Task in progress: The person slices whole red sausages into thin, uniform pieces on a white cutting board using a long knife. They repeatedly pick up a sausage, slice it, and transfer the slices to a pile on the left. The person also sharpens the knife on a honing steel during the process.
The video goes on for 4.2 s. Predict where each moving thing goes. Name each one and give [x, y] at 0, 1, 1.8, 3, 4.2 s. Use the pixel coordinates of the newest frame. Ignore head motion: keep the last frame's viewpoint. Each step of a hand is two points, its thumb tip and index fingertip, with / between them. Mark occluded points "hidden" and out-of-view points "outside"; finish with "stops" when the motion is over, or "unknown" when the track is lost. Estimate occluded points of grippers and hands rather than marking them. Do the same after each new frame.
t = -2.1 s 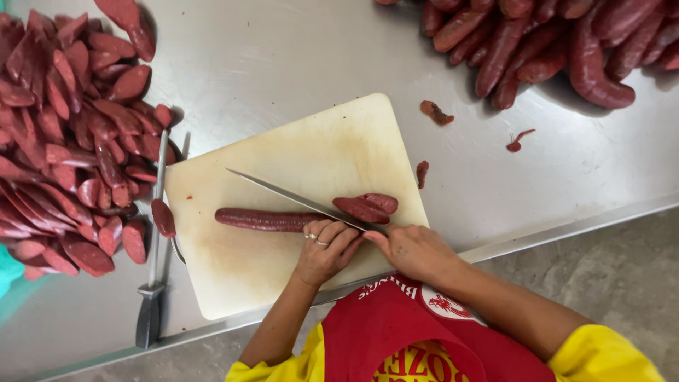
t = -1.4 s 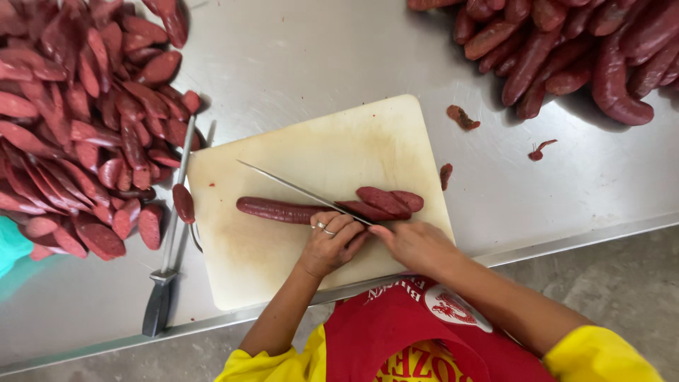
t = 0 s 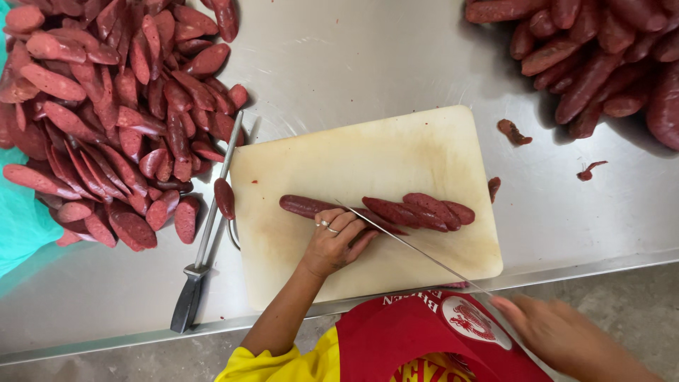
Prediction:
long knife with wooden handle: [446, 267] [335, 197] [357, 212] [373, 232] [467, 267]
red sausage: [371, 214] [384, 200] [398, 207] [415, 204] [410, 220]
left hand: [372, 231]/[364, 223] [354, 224]/[353, 215] [341, 221]/[342, 211] [337, 215]/[333, 206] [437, 222]/[372, 200]
right hand: [502, 301]/[513, 313] [375, 228]/[390, 231] [394, 241]/[402, 241] [407, 255]/[425, 279] [488, 262]/[502, 303]

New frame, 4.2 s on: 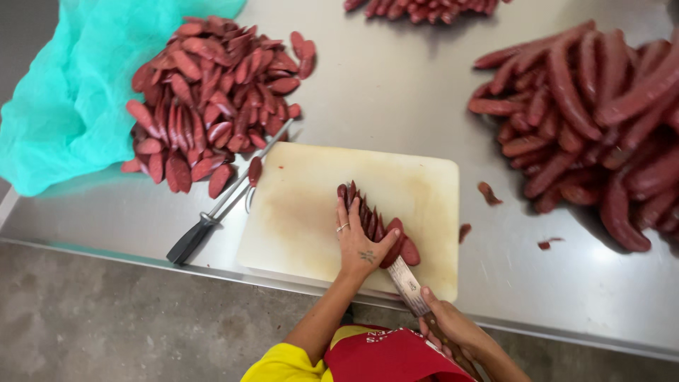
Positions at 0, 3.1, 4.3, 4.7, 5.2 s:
long knife with wooden handle: [410, 289] hidden [356, 260] [368, 240] [360, 245]
honing steel with black handle: [232, 193] [382, 204] [426, 221] [413, 210] [421, 212]
left hand: [394, 233]/[353, 199] [374, 271]/[368, 254] [380, 286]/[382, 278] [377, 280]/[372, 274] [384, 277]/[379, 279]
right hand: [427, 288]/[430, 332] [463, 254]/[474, 267] [402, 289]/[427, 287] [396, 278]/[421, 274] [394, 276]/[419, 271]

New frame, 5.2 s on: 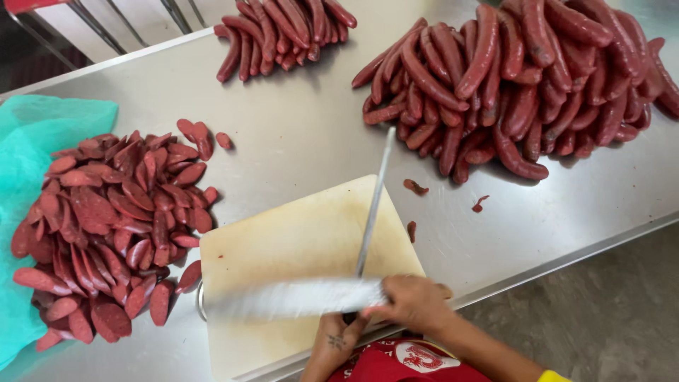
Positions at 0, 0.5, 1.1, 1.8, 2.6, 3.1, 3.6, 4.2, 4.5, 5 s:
long knife with wooden handle: [329, 296] [314, 313] [403, 235] [328, 257] [419, 195] [471, 191] [329, 288] [414, 237] [333, 281] [362, 235]
honing steel with black handle: [368, 233] [374, 239] [329, 245] [321, 233] [316, 239] [318, 227] [370, 236] [341, 233] [353, 236] [359, 242]
left hand: [366, 314]/[362, 318] [360, 324]/[354, 312] [332, 329]/[325, 326] [322, 317]/[314, 312] [336, 309]/[326, 298] [328, 310]/[318, 306] [365, 324]/[356, 320] [346, 324]/[337, 321] [357, 321]/[350, 321] [361, 320]/[354, 316]
right hand: [374, 309]/[394, 290] [373, 316]/[396, 302] [417, 256]/[430, 259] [371, 285]/[392, 276] [428, 235]/[442, 249] [486, 238]/[498, 252] [380, 298]/[395, 295] [431, 261]/[430, 257] [381, 299]/[392, 294] [408, 268]/[420, 259]

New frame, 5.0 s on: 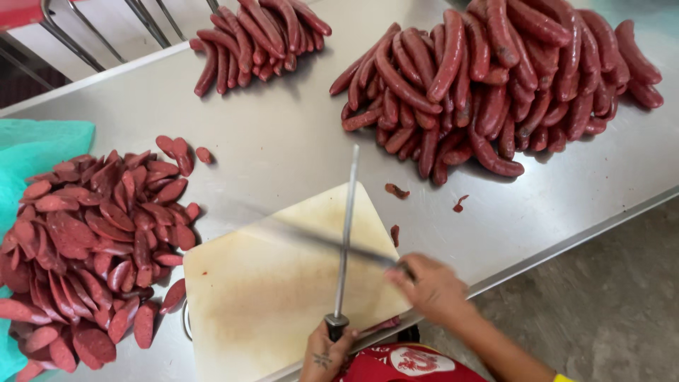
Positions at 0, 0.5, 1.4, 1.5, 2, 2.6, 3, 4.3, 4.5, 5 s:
long knife with wooden handle: [345, 247] [400, 229] [399, 226] [424, 200] [443, 191] [458, 193] [401, 229] [511, 211] [500, 208] [400, 264]
honing steel with black handle: [345, 253] [335, 251] [336, 242] [336, 248] [320, 243] [196, 332] [189, 315] [190, 302] stops
red sausage: [396, 82] [396, 82] [396, 82] [396, 82] [396, 82] [396, 82] [396, 82] [393, 78] [371, 97] [324, 264]
left hand: [353, 331]/[347, 327] [352, 330]/[342, 328] [351, 332]/[345, 332] [351, 332]/[345, 332] [351, 321]/[343, 323] outside [199, 369]/outside [377, 74]/[365, 75] [351, 122]/[338, 125] [339, 294]/[334, 274]
right hand: [392, 276]/[404, 265] [423, 251]/[441, 252] [430, 251]/[438, 255] [446, 236]/[457, 250] [453, 239]/[459, 243] [479, 232]/[480, 261] [422, 258]/[426, 281] [532, 251]/[509, 265] [525, 252]/[503, 267] [451, 278]/[461, 302]

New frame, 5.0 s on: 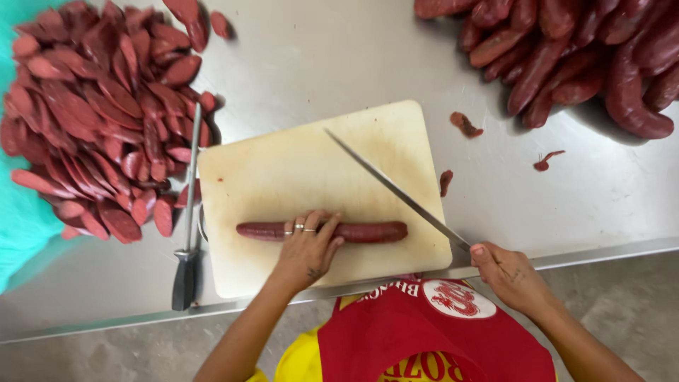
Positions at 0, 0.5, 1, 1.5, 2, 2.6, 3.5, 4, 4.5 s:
long knife with wooden handle: [419, 210] [433, 259] [386, 236] [438, 268] [407, 247] [324, 222] [363, 249] [283, 225] [362, 259]
red sausage: [321, 231] [300, 232] [300, 233] [302, 233] [303, 234] [303, 230] [309, 231] [309, 226] [319, 225]
left hand: [339, 241]/[338, 217] [368, 242]/[366, 241] [363, 242]/[355, 240] [357, 243]/[350, 238] [350, 247]/[340, 243] [337, 245]/[330, 239] [309, 250]/[298, 246] [302, 251]/[293, 248] [297, 249]/[285, 245]
right hand: [476, 246]/[476, 266] [483, 283]/[510, 290] [428, 256]/[453, 260] [486, 295]/[516, 304] [458, 277]/[464, 267] [369, 249]/[391, 248] [417, 280]/[426, 276] [328, 250]/[354, 251] [399, 284]/[424, 292]

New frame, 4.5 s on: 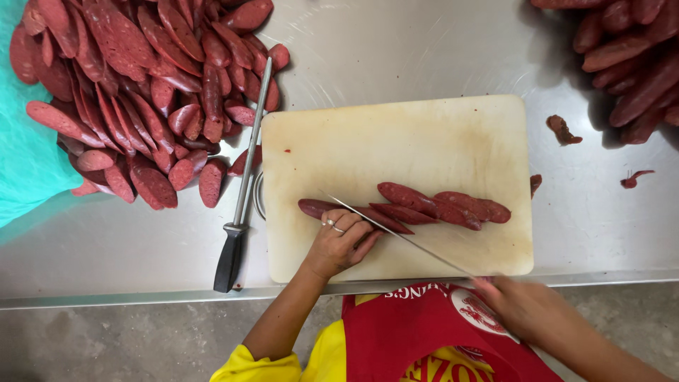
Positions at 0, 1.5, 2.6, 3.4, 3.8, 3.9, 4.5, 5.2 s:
long knife with wooden handle: [430, 253] [364, 229] [322, 206] [539, 253] [462, 255] [443, 244] [396, 134] [568, 215]
red sausage: [403, 211] [408, 205] [410, 204] [442, 207] [399, 201] [373, 188] [102, 37] hidden
left hand: [376, 233]/[370, 227] [346, 229]/[343, 219] [333, 223]/[332, 213] [388, 181]/[389, 170] [442, 209]/[391, 185] [413, 197]/[363, 174] [153, 37]/[72, 18] outside
right hand: [476, 284]/[494, 294] [411, 267]/[436, 278] [367, 243]/[389, 254] [569, 268]/[560, 313] [488, 257]/[495, 295] [463, 246]/[473, 282] [433, 168]/[423, 204] [576, 274]/[537, 288]

